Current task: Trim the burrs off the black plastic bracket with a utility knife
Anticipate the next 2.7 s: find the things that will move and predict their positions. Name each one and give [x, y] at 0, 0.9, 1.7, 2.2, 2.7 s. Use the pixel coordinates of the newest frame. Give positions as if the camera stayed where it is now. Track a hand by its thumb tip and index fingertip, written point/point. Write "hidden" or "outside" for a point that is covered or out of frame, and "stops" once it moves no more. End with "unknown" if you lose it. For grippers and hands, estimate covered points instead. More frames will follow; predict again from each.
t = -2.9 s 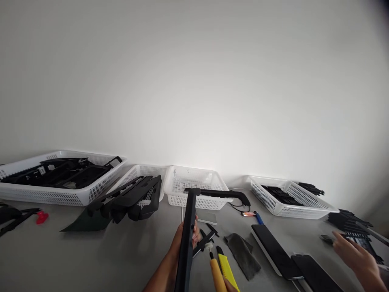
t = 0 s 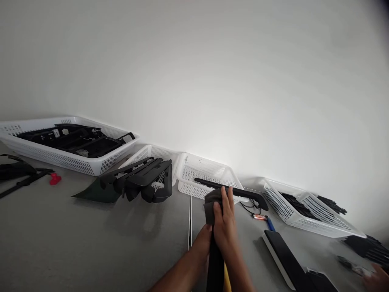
long black plastic bracket: [216, 247] [197, 233] [194, 243] [192, 240] [202, 245]
dark grey cloth: [211, 208] [188, 265] [238, 288] outside outside
right hand: [216, 201]/[221, 186] [189, 279]/[194, 258] unknown

